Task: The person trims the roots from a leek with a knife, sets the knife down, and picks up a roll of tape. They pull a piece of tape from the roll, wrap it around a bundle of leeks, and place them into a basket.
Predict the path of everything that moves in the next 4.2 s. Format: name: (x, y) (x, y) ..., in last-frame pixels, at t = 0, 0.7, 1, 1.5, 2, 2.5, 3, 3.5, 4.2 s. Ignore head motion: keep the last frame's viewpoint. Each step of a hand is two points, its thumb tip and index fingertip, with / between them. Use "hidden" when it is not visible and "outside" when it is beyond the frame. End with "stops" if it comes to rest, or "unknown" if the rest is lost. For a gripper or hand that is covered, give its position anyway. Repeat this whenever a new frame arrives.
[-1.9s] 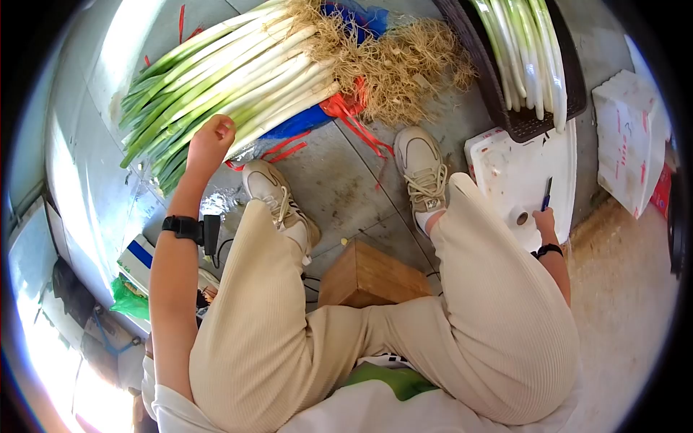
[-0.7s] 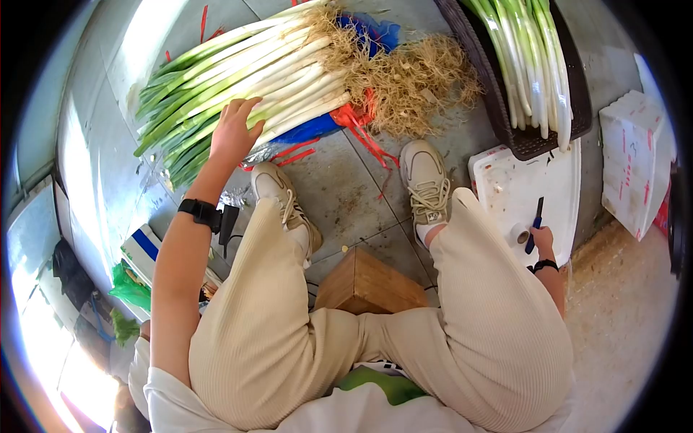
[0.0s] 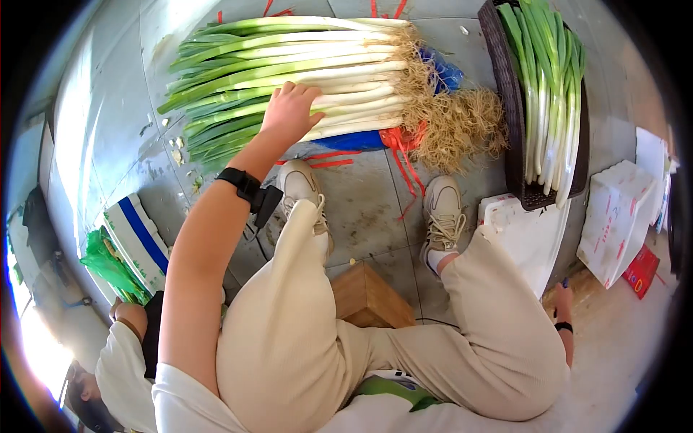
blue-handled knife: (564, 285) (494, 153) (494, 149) (500, 152) (506, 148) (505, 146) (506, 152) stops
leek with slender green top: (298, 102) (277, 102) (282, 98) (297, 67) (317, 91) (321, 103) (337, 118) stops
left hand: (319, 111)/(318, 90) (304, 99)/(298, 92) (309, 97)/(291, 88) (302, 66)/(303, 67) (343, 99)/(314, 89) (343, 81)/(328, 104) (358, 99)/(323, 128) (370, 114)/(336, 130) (361, 94)/(335, 126)
right hand: (557, 282)/(559, 289) (483, 155)/(494, 159) (483, 153)/(492, 154) (489, 159)/(494, 159) (500, 154)/(501, 155) (508, 156)/(499, 157) (509, 163)/(499, 164) stops

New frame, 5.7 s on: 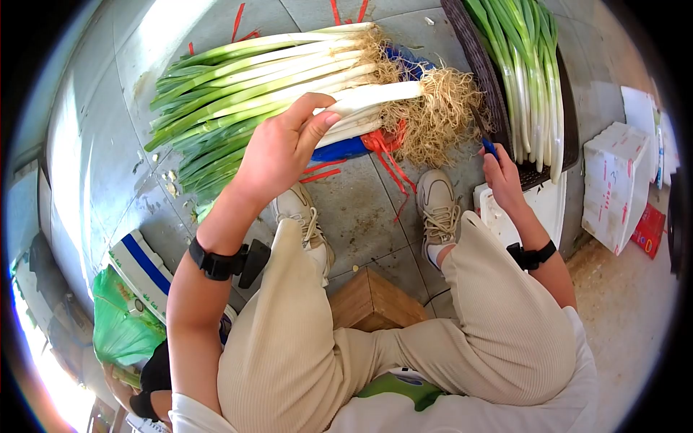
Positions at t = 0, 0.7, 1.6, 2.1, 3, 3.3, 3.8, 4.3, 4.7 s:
blue-handled knife: (485, 140) (488, 137) (494, 139) (463, 130) (440, 121) (437, 116) (443, 123) stops
leek with slender green top: (298, 124) (301, 123) (307, 113) (319, 128) (322, 143) (335, 146) (336, 148) stops
left hand: (335, 112)/(327, 106) (336, 108)/(330, 106) (380, 100)/(374, 82) (380, 104)/(377, 87) (401, 109)/(390, 98) (417, 111)/(403, 105) (427, 116)/(408, 112) (431, 117)/(404, 115) (428, 115)/(403, 118)
right hand: (486, 152)/(481, 154) (492, 143)/(476, 154) (512, 117)/(495, 165) (469, 114)/(463, 155) (443, 123)/(444, 151) (439, 115)/(446, 148) (447, 122)/(450, 149) (440, 125)/(449, 152) (442, 126)/(449, 153)

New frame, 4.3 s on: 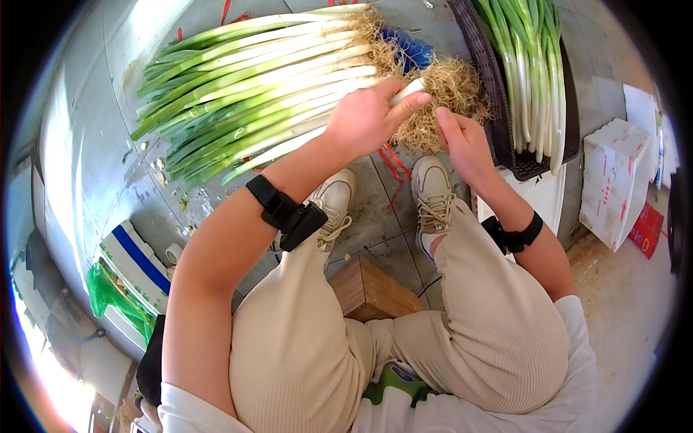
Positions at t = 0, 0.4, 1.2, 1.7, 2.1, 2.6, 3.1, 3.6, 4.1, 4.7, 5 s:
blue-handled knife: (434, 108) (436, 110) (435, 113) (433, 104) (438, 106) (436, 96) (435, 83) (447, 125) (461, 96) (494, 106) (493, 113)
leek with slender green top: (319, 133) (321, 134) (322, 133) (324, 133) (329, 127) (347, 120) (353, 106) (361, 118) (375, 117) (369, 90) (380, 106)
left hand: (427, 99)/(399, 97) (424, 97)/(398, 100) (422, 96)/(396, 107) (421, 101)/(398, 105) (425, 102)/(401, 106) (427, 93)/(406, 92) (429, 82)/(408, 82) (443, 96)/(426, 94) (453, 107)/(430, 104) (416, 50)/(413, 51) (422, 32)/(416, 77)
right hand: (437, 108)/(446, 138) (440, 109)/(446, 139) (441, 105)/(429, 137) (440, 101)/(440, 139) (443, 99)/(441, 142) (444, 88)/(438, 128) (443, 76)/(438, 122) (446, 74)/(438, 114) (466, 78)/(463, 118) (500, 88)/(492, 125) (500, 90)/(491, 125)

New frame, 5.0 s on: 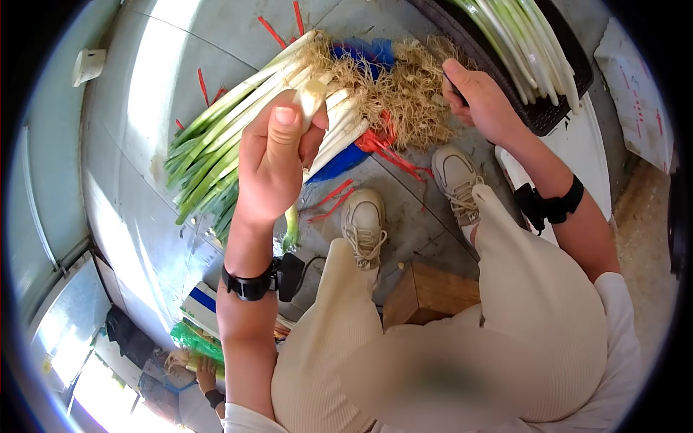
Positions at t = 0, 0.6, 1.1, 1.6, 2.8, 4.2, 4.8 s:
blue-handled knife: (455, 89) (457, 91) (464, 97) (464, 99) (472, 102) (473, 110) (431, 124)
leek with slender green top: (292, 176) (305, 191) (335, 186) (359, 172) (226, 155) (246, 157) (246, 157)
leek with thick white stalk: hidden hidden hidden hidden (293, 149) (294, 152) (300, 163)
left hand: (283, 96)/(326, 120) (301, 83)/(346, 138) (335, 168)/(338, 149) (317, 130)/(340, 108) (281, 111)/(290, 81) (331, 120)/(323, 105) (364, 109)/(350, 96)
right hand: (447, 61)/(461, 102) (448, 64)/(471, 108) (455, 69)/(480, 111) (459, 71)/(473, 110) (463, 75)/(484, 113) (465, 81)/(478, 118) (423, 134)/(439, 140)

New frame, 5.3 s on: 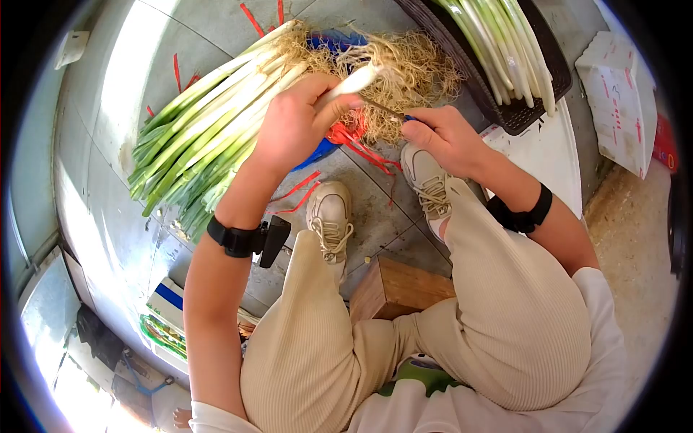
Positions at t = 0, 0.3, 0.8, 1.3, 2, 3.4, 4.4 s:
blue-handled knife: (403, 117) (406, 105) (405, 91) (401, 91) (398, 89) (385, 78) (390, 79)
leek with thick white stalk: (276, 141) (285, 142) (289, 151) (290, 154) (290, 154) (313, 137) (290, 154)
left hand: (358, 101)/(338, 93) (364, 86)/(346, 96) (368, 99)/(344, 101) (369, 104)/(342, 105) (365, 100)/(346, 107) (343, 69)/(363, 84) (363, 93)/(368, 82)
right hand: (399, 129)/(413, 137) (403, 102)/(416, 126) (403, 87)/(426, 122) (399, 88)/(425, 123) (396, 85)/(422, 121) (385, 76)/(399, 98) (388, 80)/(407, 102)

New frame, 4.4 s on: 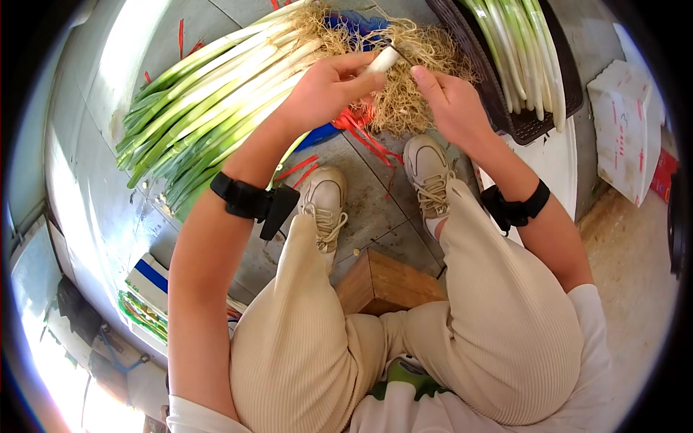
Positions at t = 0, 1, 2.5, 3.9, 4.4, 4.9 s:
blue-handled knife: (414, 68) (417, 76) (421, 82) (424, 87) stops
leek with thick white stalk: (295, 132) (305, 123) (310, 125) (306, 126) stops
left hand: (384, 78)/(388, 68) (397, 70)/(389, 64) (395, 83)/(375, 90) (393, 88)/(386, 89) (399, 88)/(373, 94) (394, 92)/(369, 95)
right hand: (413, 69)/(425, 94) (419, 72)/(433, 106) (421, 78)/(445, 114) (425, 83)/(443, 117) stops

